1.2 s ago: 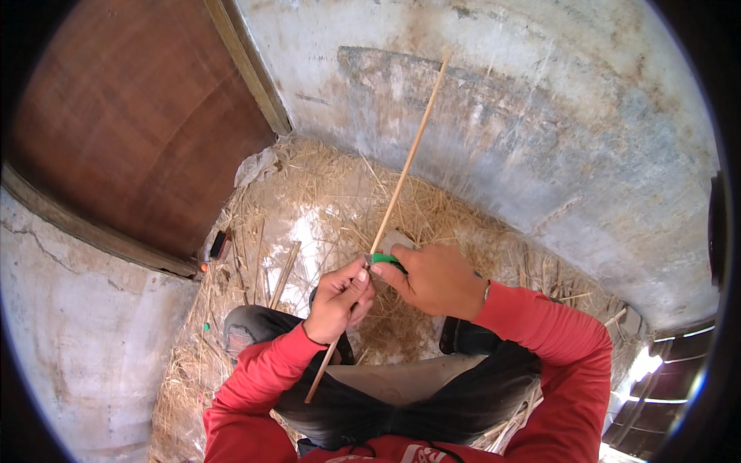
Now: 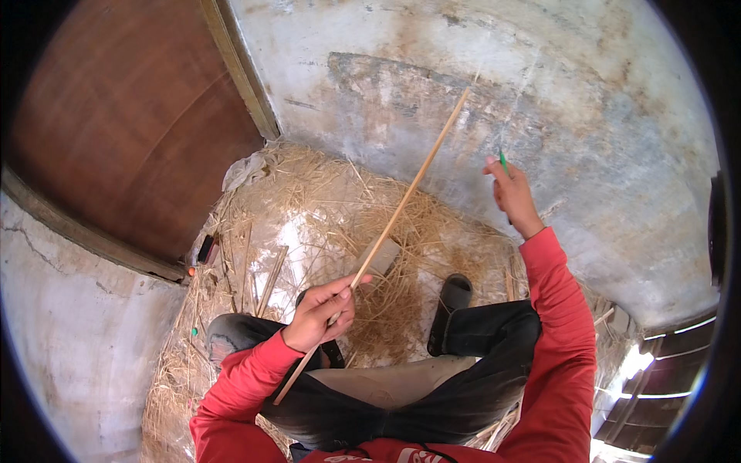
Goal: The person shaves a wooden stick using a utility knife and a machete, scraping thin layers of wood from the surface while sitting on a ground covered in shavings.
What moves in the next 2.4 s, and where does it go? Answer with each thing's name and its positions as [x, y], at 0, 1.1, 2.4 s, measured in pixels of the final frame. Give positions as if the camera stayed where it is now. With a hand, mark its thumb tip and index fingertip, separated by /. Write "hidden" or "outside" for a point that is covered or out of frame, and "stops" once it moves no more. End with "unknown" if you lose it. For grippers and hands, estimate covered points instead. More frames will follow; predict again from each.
long thin wooden stick: [380, 242] [397, 234] [384, 205]
green utility knife: [502, 160] [454, 172] [375, 239]
left hand: [347, 291]/[369, 277] [361, 298]/[370, 282] [357, 277]/[366, 262]
right hand: [490, 162]/[484, 178] [451, 179]/[459, 189] [381, 243]/[389, 239]

